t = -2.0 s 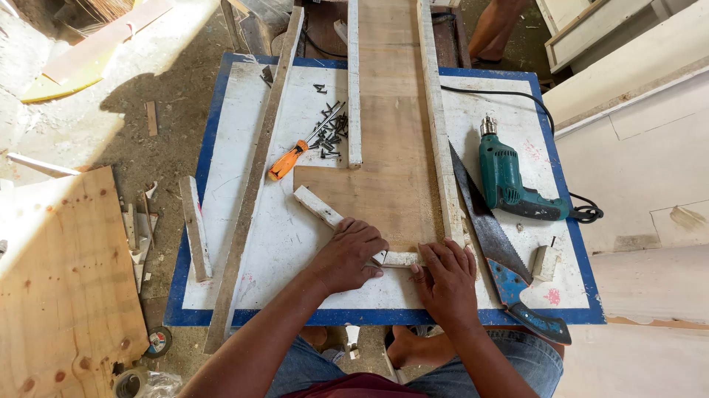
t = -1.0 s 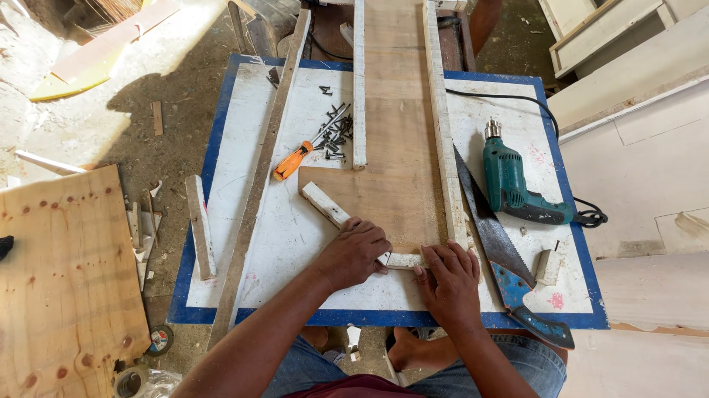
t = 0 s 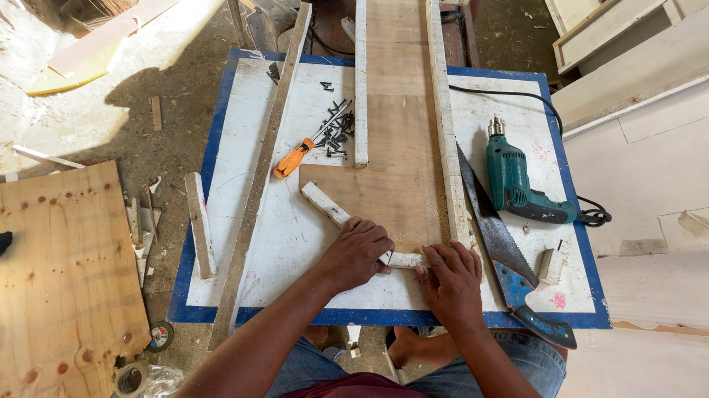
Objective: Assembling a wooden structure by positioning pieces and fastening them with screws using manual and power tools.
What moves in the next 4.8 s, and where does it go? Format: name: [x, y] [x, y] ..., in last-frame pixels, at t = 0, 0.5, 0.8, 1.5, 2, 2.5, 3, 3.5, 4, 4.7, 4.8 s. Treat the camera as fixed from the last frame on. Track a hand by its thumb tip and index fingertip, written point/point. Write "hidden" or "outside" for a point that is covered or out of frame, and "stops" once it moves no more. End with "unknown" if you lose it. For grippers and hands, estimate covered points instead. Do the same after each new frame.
longer mitred white wood strip: [337, 213] [337, 214] [338, 214] [338, 214] [338, 213] [337, 214] [339, 215] [338, 213] [331, 209] [322, 205] [322, 205]
short mitred white wood strip: [418, 261] [421, 260] [423, 261] [420, 260] [420, 261] [420, 261] [421, 262] [421, 261] [447, 261] stops
left hand: [386, 273]/[387, 253] [385, 271]/[387, 254] [395, 272]/[386, 253] [394, 273]/[387, 253] [394, 273]/[385, 252] [393, 272]/[386, 253] [396, 283]/[391, 253] [399, 256]/[386, 254] [393, 247]/[380, 255] [383, 251]/[372, 257] [387, 251]/[374, 260]
right hand: [420, 268]/[425, 248] [436, 283]/[458, 234] [454, 283]/[459, 234] [442, 270]/[437, 252] [440, 269]/[436, 251] [439, 269]/[437, 250] [438, 276]/[439, 250] [443, 249]/[439, 233] [336, 196]/[323, 189] [324, 190]/[302, 186] [326, 189]/[304, 185]

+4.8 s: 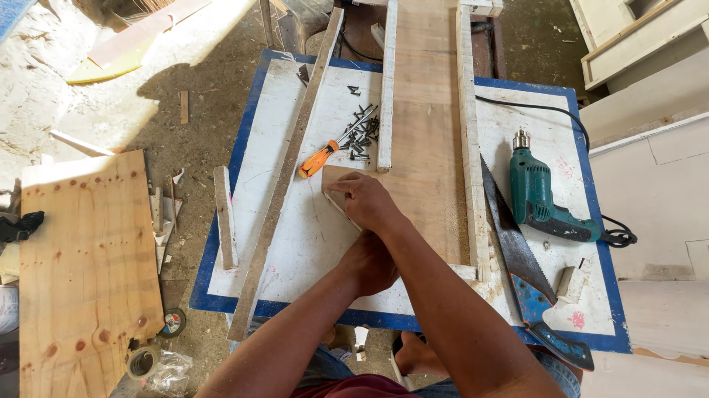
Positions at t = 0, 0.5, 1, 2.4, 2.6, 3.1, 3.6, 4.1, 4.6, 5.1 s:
longer mitred white wood strip: [342, 208] [351, 212] [366, 217] [367, 220] [365, 220] [366, 221] [588, 48] stops
short mitred white wood strip: [463, 272] [433, 268] [428, 268] [428, 268] [428, 268] [429, 268] [428, 269] [441, 270] stops
left hand: [404, 257]/[390, 265] [414, 260]/[402, 259] [411, 263]/[408, 256] [412, 262]/[409, 257] [412, 262]/[409, 256] [412, 262]/[410, 255] [426, 292]/[430, 259] [415, 280]/[414, 260] stops
right hand: [347, 192]/[326, 187] [455, 248]/[458, 230] [442, 256]/[445, 242] [444, 255]/[445, 243] [444, 255]/[444, 243] [445, 255]/[445, 243] [445, 257]/[445, 245] [528, 253]/[488, 234] [472, 288]/[470, 262] [470, 281]/[467, 263]

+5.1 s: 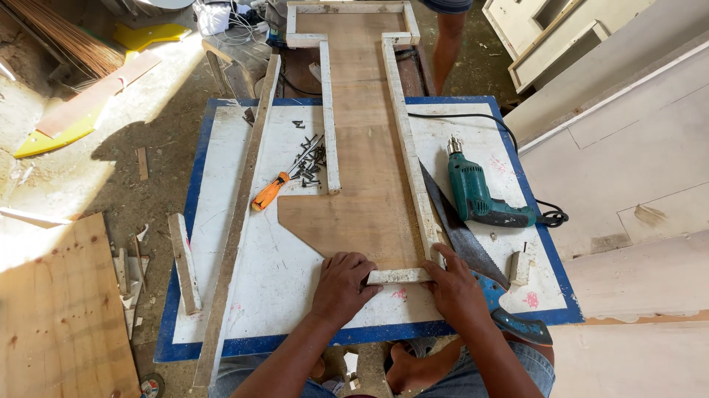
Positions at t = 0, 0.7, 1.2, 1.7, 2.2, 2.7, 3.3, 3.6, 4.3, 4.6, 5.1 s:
left hand: [379, 289]/[372, 272] [378, 287]/[371, 272] [379, 287]/[371, 273] [379, 288]/[371, 274] [379, 289]/[372, 273] [379, 289]/[371, 272] [333, 266]/[329, 246] [348, 279]/[343, 278] [357, 268]/[362, 273] [358, 278]/[365, 280] [368, 263]/[359, 264]
right hand: [429, 281]/[424, 264] [426, 280]/[425, 263] [426, 279]/[424, 263] [426, 284]/[423, 264] [404, 284]/[393, 267] [407, 283]/[394, 268] [410, 283]/[393, 268] [409, 282]/[394, 268] [407, 280]/[394, 266] [406, 280]/[393, 267] [410, 273]/[397, 257]

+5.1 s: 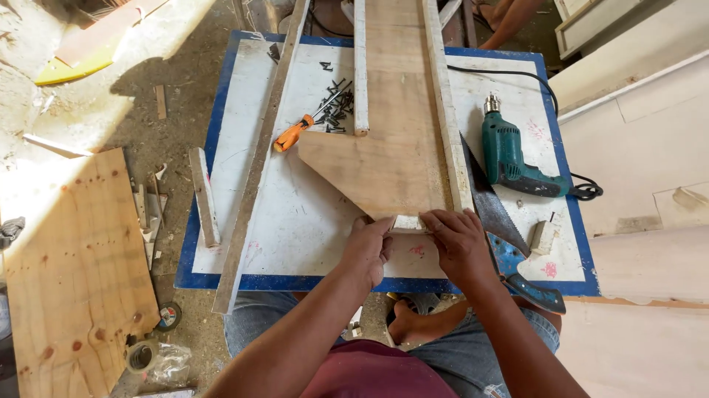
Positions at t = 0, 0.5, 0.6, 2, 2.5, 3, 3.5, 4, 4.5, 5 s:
number-one-shaped plywood panel with red face and white edging: [399, 99] [402, 95] [402, 95] [402, 96] [395, 94] [396, 88] [405, 79] outside [419, 62] [413, 101]
short mitred white wood strip: [414, 223] [415, 220] [415, 220] [405, 220] [397, 225] [407, 221] [417, 217] [541, 161] [456, 218] [405, 253]
left hand: [390, 217]/[380, 219] [394, 208]/[384, 212] [394, 210]/[387, 212] [411, 216]/[387, 217] [388, 223]/[386, 226] [402, 218]/[386, 212] [385, 210]/[407, 208] [482, 103]/[496, 147] [395, 184]/[374, 210] [395, 216]/[376, 229]
right hand: [432, 232]/[421, 214] [431, 230]/[423, 210] [431, 231]/[424, 210] [430, 237]/[416, 212] [410, 231]/[408, 195] [407, 223]/[404, 180] [418, 223]/[414, 183] [494, 178]/[504, 132] [414, 230]/[442, 202] [423, 229]/[426, 223]

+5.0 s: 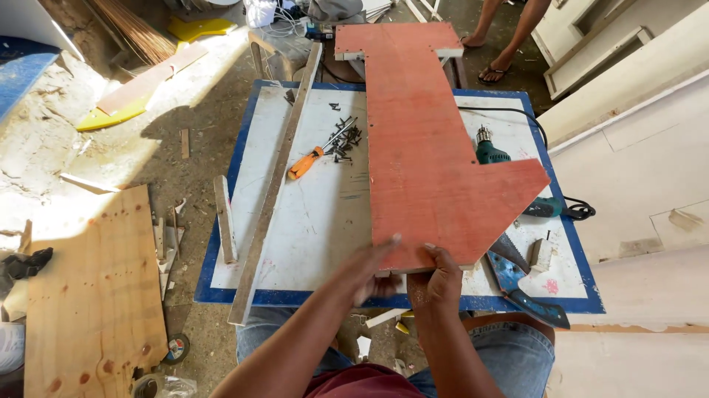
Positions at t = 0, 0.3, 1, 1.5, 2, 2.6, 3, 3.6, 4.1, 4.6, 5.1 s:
number-one-shaped plywood panel with red face and white edging: [414, 135] [412, 134] [402, 149] [398, 150] [398, 149] [401, 142] [401, 146] [395, 150] stops
short mitred white wood strip: [412, 271] [414, 276] hidden hidden [392, 288] hidden hidden hidden hidden [378, 275] [378, 276]
left hand: [401, 230]/[384, 248] [402, 259]/[403, 265] [372, 272]/[370, 275] [360, 271]/[358, 274] [370, 268]/[365, 274] [371, 249]/[363, 250] [362, 273]/[356, 242] [358, 269]/[356, 254] [356, 269]/[352, 242] [352, 272]/[353, 244] [353, 274]/[350, 246]
right hand: [428, 247]/[431, 242] [425, 252]/[416, 251] [509, 274]/[521, 263] [396, 294]/[397, 266] [430, 282]/[421, 286] [420, 265]/[420, 277] [419, 265]/[418, 276] [406, 264]/[411, 278] [406, 286]/[415, 278] [410, 272]/[413, 270] [409, 274]/[410, 277]

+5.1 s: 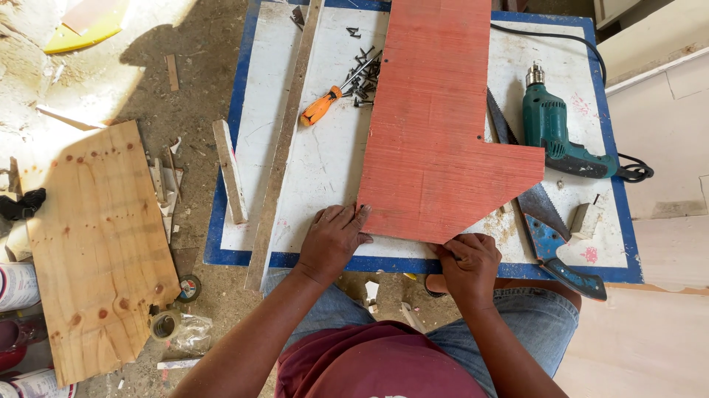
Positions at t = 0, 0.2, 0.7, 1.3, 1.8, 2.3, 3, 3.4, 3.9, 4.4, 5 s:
teal corded power drill: [554, 133] [554, 133] [554, 133] [554, 133] [554, 133] [554, 133] [554, 133] [551, 132] [586, 117] [636, 143] [533, 218]
left hand: [373, 237]/[370, 207] [373, 235]/[370, 207] [378, 234]/[370, 206] [378, 233]/[370, 207] [368, 244]/[369, 210] [383, 242]/[370, 208] [404, 200]/[419, 189] [404, 201]/[421, 187] [409, 202]/[421, 185] [420, 203]/[423, 182] [421, 205]/[425, 182]
right hand: [434, 238]/[435, 242] [432, 238]/[434, 243] [433, 243]/[438, 242] [426, 182]/[430, 176] [411, 186]/[414, 170] [415, 185]/[413, 171] [431, 187]/[426, 169] [568, 180]/[572, 133] [589, 147]/[597, 126] [683, 188]/[680, 120] [577, 251]/[560, 187]

